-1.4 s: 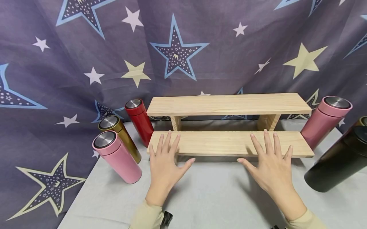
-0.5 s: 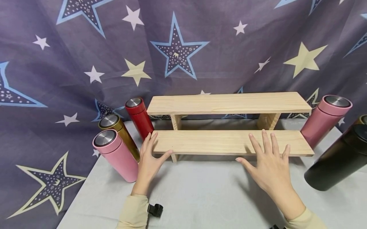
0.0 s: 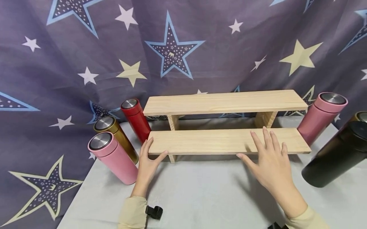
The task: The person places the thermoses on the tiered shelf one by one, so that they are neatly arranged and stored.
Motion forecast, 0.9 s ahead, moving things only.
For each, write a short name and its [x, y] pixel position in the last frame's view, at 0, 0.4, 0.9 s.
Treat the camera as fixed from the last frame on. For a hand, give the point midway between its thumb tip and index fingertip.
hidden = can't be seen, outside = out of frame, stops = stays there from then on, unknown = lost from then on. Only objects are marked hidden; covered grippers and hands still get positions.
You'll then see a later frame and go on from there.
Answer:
right hand: [240, 142] [240, 141] [259, 147]

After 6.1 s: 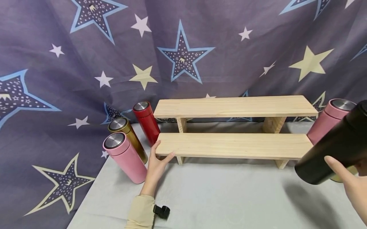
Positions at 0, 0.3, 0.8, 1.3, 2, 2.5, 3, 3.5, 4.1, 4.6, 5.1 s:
black thermos: [339, 145] [335, 129] [326, 113] [320, 96] [313, 77] [300, 72] [292, 70] [286, 69] [284, 68] [280, 69] [280, 69]
right hand: [333, 144] [325, 135] [316, 118] [309, 101] [302, 80] [291, 71] [284, 70] [278, 68] [276, 68] [272, 71] [272, 72]

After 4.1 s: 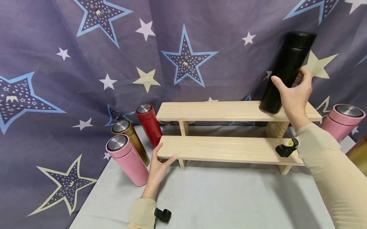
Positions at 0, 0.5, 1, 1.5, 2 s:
right hand: [279, 72] [276, 75] [276, 76] [286, 91] [300, 120]

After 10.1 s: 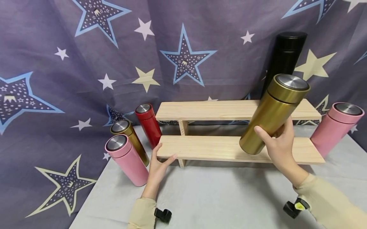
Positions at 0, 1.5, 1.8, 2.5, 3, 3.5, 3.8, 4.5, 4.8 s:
gold thermos: [274, 114] [244, 76] [241, 75] [237, 76] stops
right hand: [260, 117] [235, 78] [232, 76] [231, 77] [232, 77] [234, 87] [239, 97] [258, 123] [272, 131]

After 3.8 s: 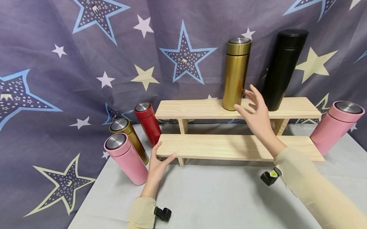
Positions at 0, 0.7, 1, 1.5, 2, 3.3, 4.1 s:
right hand: [239, 95] [258, 122] [273, 130] [304, 140] [334, 140] [334, 130] [321, 132]

